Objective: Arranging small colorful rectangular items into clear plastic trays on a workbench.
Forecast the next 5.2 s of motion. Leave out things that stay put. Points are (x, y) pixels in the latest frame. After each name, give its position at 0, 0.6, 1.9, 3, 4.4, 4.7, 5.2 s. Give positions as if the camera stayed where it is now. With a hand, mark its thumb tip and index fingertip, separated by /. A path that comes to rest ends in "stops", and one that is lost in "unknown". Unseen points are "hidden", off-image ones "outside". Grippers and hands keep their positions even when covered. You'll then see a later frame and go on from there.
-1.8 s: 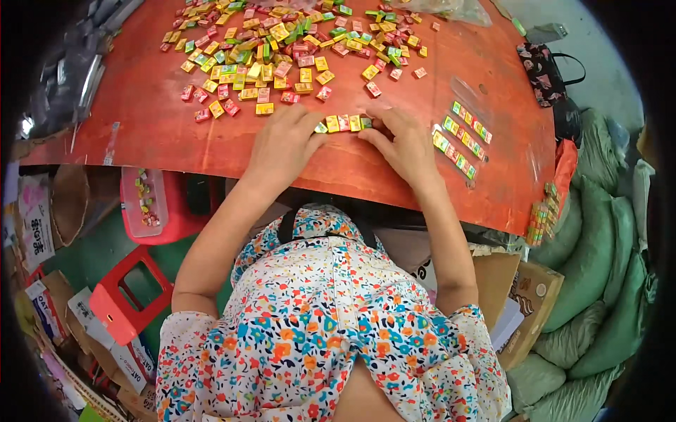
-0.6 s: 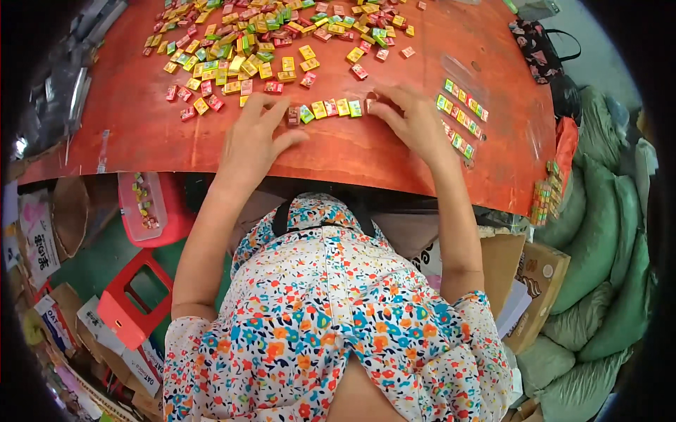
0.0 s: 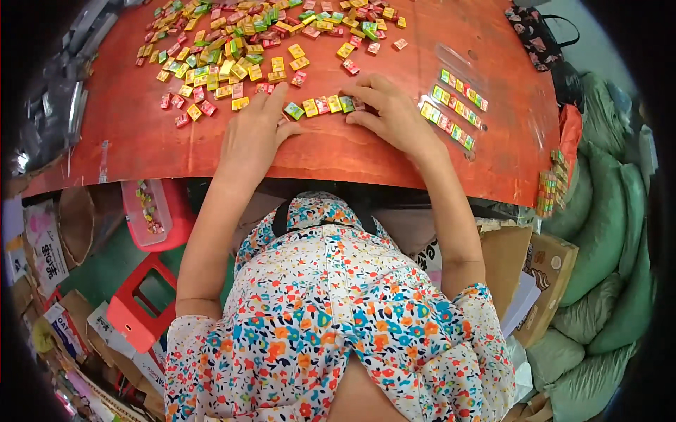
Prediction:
row of colorful candy boxes: (321, 105) (301, 113) (455, 63) stops
left hand: (297, 129)/(282, 89) (310, 122)/(299, 97) (441, 93)/(439, 47) (296, 113)/(272, 69) (291, 146)/(278, 114) (291, 144)/(278, 115) (293, 143)/(280, 119)
right hand: (349, 116)/(342, 91) (341, 113)/(339, 89) (449, 80)/(456, 58) (357, 69)/(352, 51) (390, 26)/(390, 18) (386, 17)/(389, 8) (347, 59)/(345, 47)

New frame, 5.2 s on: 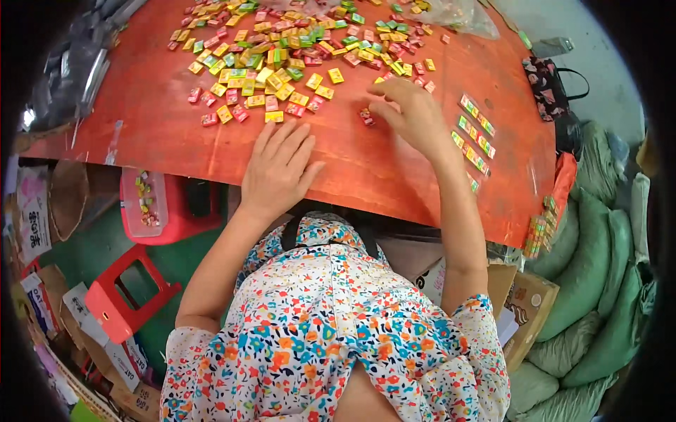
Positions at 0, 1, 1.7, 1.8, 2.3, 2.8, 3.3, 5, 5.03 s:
red candy box: (295, 110) (237, 117) (325, 145) stops
green candy box: (408, 102) (408, 102) (408, 102) (408, 102) (408, 102) (408, 102) (403, 105) (351, 143) (351, 143)
yellow candy box: hidden hidden hidden hidden hidden (306, 94) (318, 145) stops
left hand: (312, 165)/(304, 140) (268, 171)/(259, 165) (277, 133)/(272, 115) (289, 120)/(286, 104) (304, 78)/(303, 74) (308, 86)/(308, 76) (345, 100)/(338, 93) (317, 95)/(310, 84) (323, 86)/(316, 77)
right hand: (376, 93)/(375, 80) (259, 113)/(256, 99) (330, 156)/(330, 134) (338, 134)/(338, 113) (342, 101)/(336, 85) (343, 147)/(351, 129) (398, 110)/(404, 94) (369, 114)/(373, 95) (368, 112)/(372, 93)

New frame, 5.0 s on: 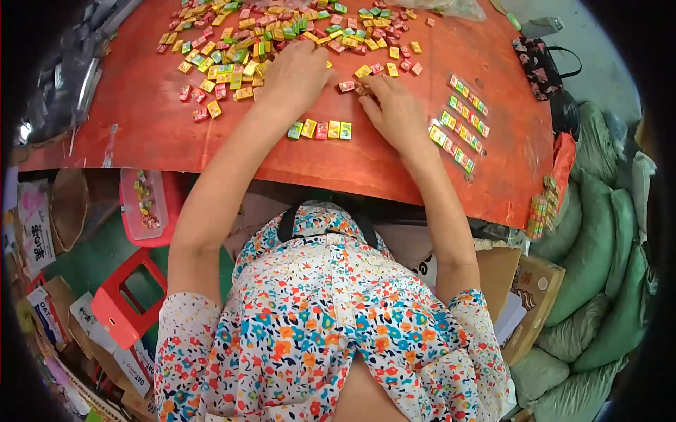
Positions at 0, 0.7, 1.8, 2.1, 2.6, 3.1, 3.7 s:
red candy box: (321, 131) (321, 131) (346, 119) (345, 118) (343, 116) (343, 116) hidden
yellow candy box: (334, 129) (334, 129) (354, 120) (353, 119) (352, 117) (352, 117) hidden
green candy box: (345, 131) (345, 131) (354, 121) (355, 119) (356, 117) (356, 117) hidden
yellow candy box: (308, 128) (308, 128) (344, 116) (338, 115) (329, 113) stops
green candy box: (295, 130) (295, 130) (325, 114) (323, 113) stops
yellow candy box: (327, 64) (281, 137) hidden hidden (309, 112) stops
yellow candy box: (361, 89) (356, 132) (371, 119) (375, 116) hidden hidden hidden
clear plastic tray of candies: (452, 149) (452, 149) (452, 149) (452, 149) (452, 149) (453, 140) (459, 118)
clear plastic tray of candies: (462, 133) (462, 133) (462, 133) (462, 133) (462, 133) (444, 144) (452, 122)
clear plastic tray of candies: (468, 116) (468, 116) (468, 116) (468, 116) (468, 116) (468, 116) (450, 124)
left hand: (312, 78)/(305, 70) (283, 149)/(283, 123) (338, 131)/(337, 112) (346, 118)/(347, 91) (413, 132)/(405, 130) (428, 118)/(416, 103) (448, 102)/(429, 83)
right hand: (360, 101)/(362, 82) (361, 146)/(365, 116) (367, 137)/(372, 121) (404, 136)/(416, 122) (461, 167)/(466, 160) (467, 146)/(471, 144) (474, 126)/(480, 124)

